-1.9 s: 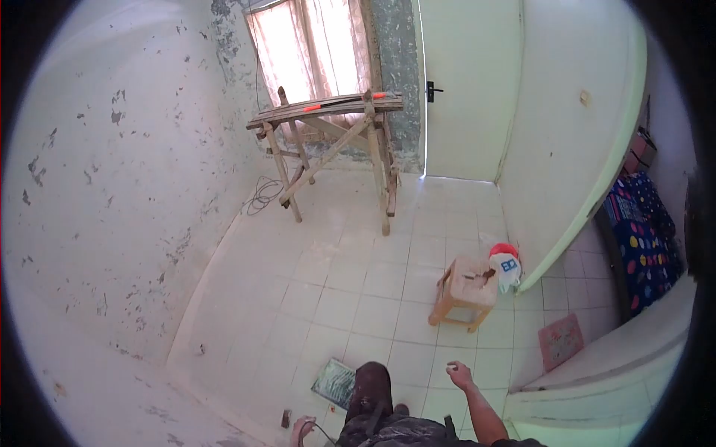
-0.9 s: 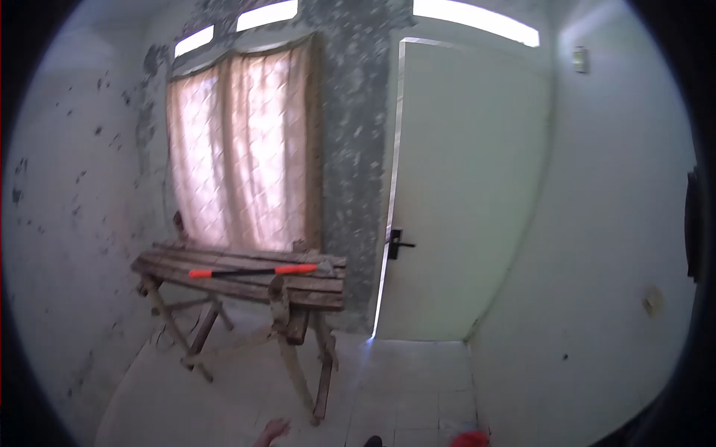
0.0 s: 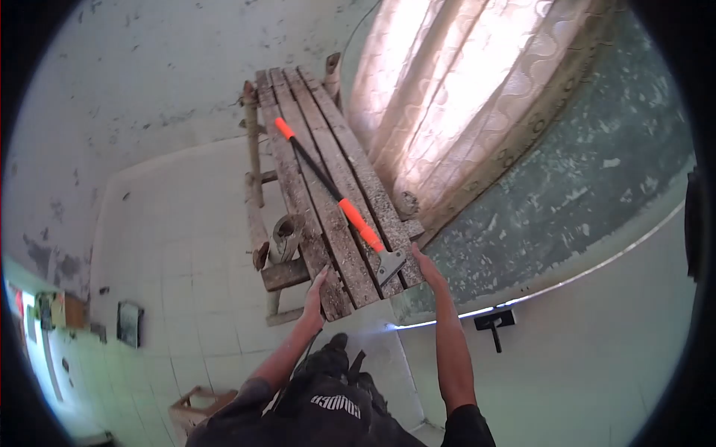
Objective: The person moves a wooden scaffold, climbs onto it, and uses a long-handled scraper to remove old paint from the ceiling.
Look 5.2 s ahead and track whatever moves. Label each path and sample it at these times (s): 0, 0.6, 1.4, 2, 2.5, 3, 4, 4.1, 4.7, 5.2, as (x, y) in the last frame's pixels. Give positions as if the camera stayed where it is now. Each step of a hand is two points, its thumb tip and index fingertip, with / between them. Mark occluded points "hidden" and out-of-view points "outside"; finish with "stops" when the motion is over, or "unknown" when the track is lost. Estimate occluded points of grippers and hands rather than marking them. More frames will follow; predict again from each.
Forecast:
wooden scaffold: (324, 196) (329, 205) (338, 263) (356, 330) (357, 344) (362, 350) (380, 321) (381, 299) stops
left hand: (323, 270)/(332, 269) (324, 283)/(329, 283) (366, 407)/(372, 402) outside outside outside (184, 417)/(187, 416) (178, 406)/(182, 405) (114, 336)/(119, 333) (70, 214)/(68, 214)
right hand: (415, 245)/(410, 255) (408, 264)/(405, 274) (451, 368)/(440, 368) (456, 443)/(448, 438) outside (455, 445)/(446, 440) (467, 441)/(469, 441) (471, 444)/(474, 444) (174, 343)/(179, 335) (78, 209)/(78, 212)

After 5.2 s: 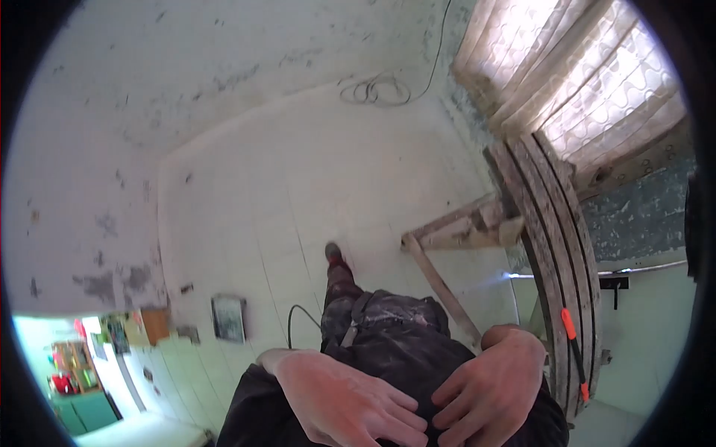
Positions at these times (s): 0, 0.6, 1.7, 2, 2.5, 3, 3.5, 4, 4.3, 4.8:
left hand: outside (272, 36)/(264, 33) outside outside (472, 9)/(468, 17) (398, 98)/(397, 103) (404, 77)/(399, 83) (558, 127)/(555, 131) (606, 191)/(602, 191) (602, 181)/(600, 186)
right hand: outside (404, 41)/(408, 47) (445, 16)/(443, 18) (463, 3)/(459, 3) (440, 45)/(438, 47) (393, 117)/(393, 123) (421, 100)/(421, 106) (600, 296)/(597, 311) (587, 319)/(589, 337) (592, 318)/(594, 335)

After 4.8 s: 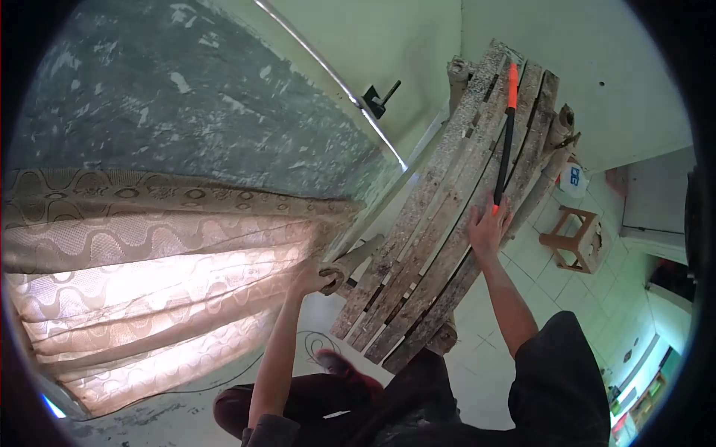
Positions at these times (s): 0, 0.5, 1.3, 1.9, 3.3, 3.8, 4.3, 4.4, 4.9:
orange and black long-handled scraper: (509, 129) (509, 129) (509, 129) (509, 129) (583, 209) hidden hidden hidden hidden
right hand: (476, 208)/(492, 191) (477, 207)/(492, 190) (479, 202)/(491, 187) (489, 202)/(494, 184) (661, 344)/(660, 295) unknown

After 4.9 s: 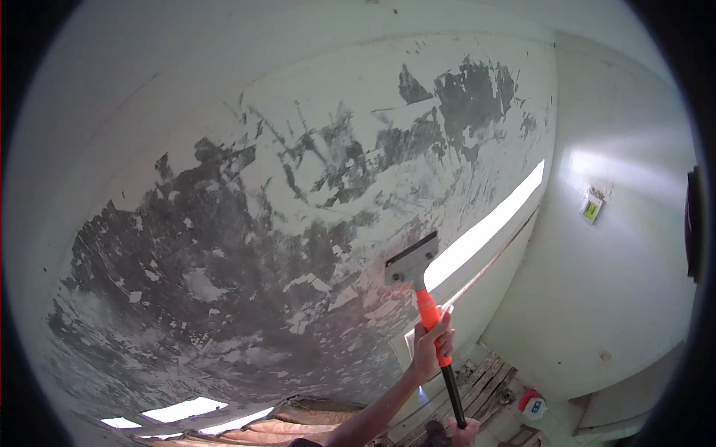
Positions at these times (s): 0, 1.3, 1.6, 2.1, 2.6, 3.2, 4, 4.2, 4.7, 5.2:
orange and black long-handled scraper: (441, 349) (420, 360) (421, 370) (423, 365) (418, 358) (434, 345) (445, 346) (446, 340) (444, 332) (440, 348)
left hand: (447, 317)/(447, 320) (430, 317)/(420, 333) (431, 319)/(422, 333) (432, 316)/(423, 330) (428, 306)/(415, 323) (442, 291)/(428, 310) (450, 295)/(437, 311) (451, 285)/(434, 306) (445, 278)/(429, 300) (430, 285)/(416, 309)
right hand: (457, 418)/(462, 429) (461, 422)/(468, 430) (464, 428)/(471, 433) (467, 429)/(472, 435) (465, 428)/(472, 433) (463, 431)/(470, 435) (472, 433)/(478, 438) (466, 432)/(475, 437) (467, 425)/(476, 431) (474, 425)/(481, 430)

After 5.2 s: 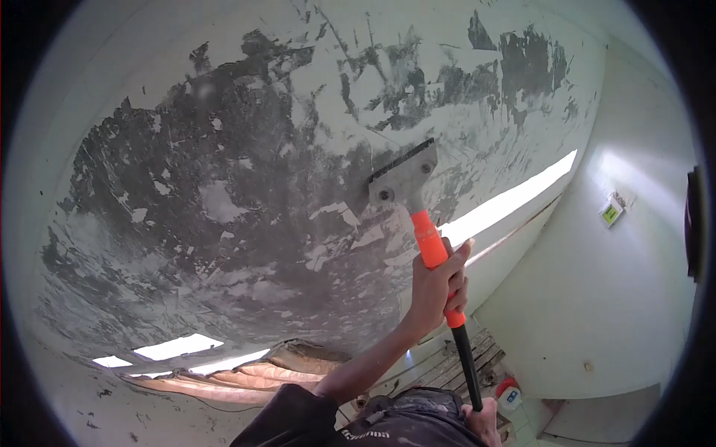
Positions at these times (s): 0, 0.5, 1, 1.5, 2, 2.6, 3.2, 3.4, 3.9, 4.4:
orange and black long-handled scraper: (452, 311) (459, 277) (470, 268) (467, 271) (439, 297) (437, 282) (441, 268) (421, 272) (385, 287) (361, 300)
left hand: (471, 236)/(452, 260) (473, 205)/(450, 238) (478, 194)/(456, 223) (469, 185)/(448, 220) (447, 195)/(423, 224) (450, 185)/(425, 222) (433, 138)/(413, 190) (417, 113)/(394, 173) (373, 134)/(361, 185) (298, 158)/(315, 170)
right hand: (468, 399)/(474, 406) (461, 396)/(469, 404) (469, 407)/(478, 416) (473, 408)/(484, 412) (462, 409)/(472, 411) (451, 409)/(465, 406) (452, 418)/(462, 419) (436, 421)/(445, 427) (408, 427)/(416, 435) outside

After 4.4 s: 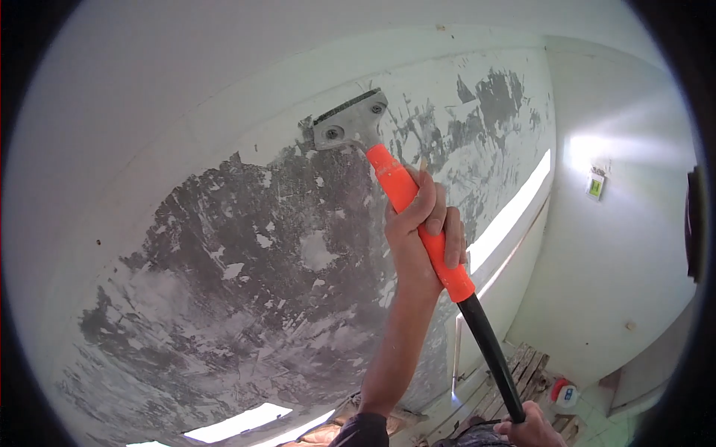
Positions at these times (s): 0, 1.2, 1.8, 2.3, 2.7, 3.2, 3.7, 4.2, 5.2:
orange and black long-handled scraper: (456, 283) (439, 332) (435, 315) (411, 347) (397, 372) (387, 371) (374, 384) (390, 358) (410, 352)
left hand: (422, 184)/(430, 191) (388, 228)/(396, 259) (381, 236)/(389, 258) (354, 248)/(368, 259) (333, 284)/(343, 281) (322, 285)/(323, 295) (303, 299)/(307, 293) (339, 266)/(335, 267) (370, 243)/(357, 244)
right hand: (500, 434)/(511, 436) outside outside unknown

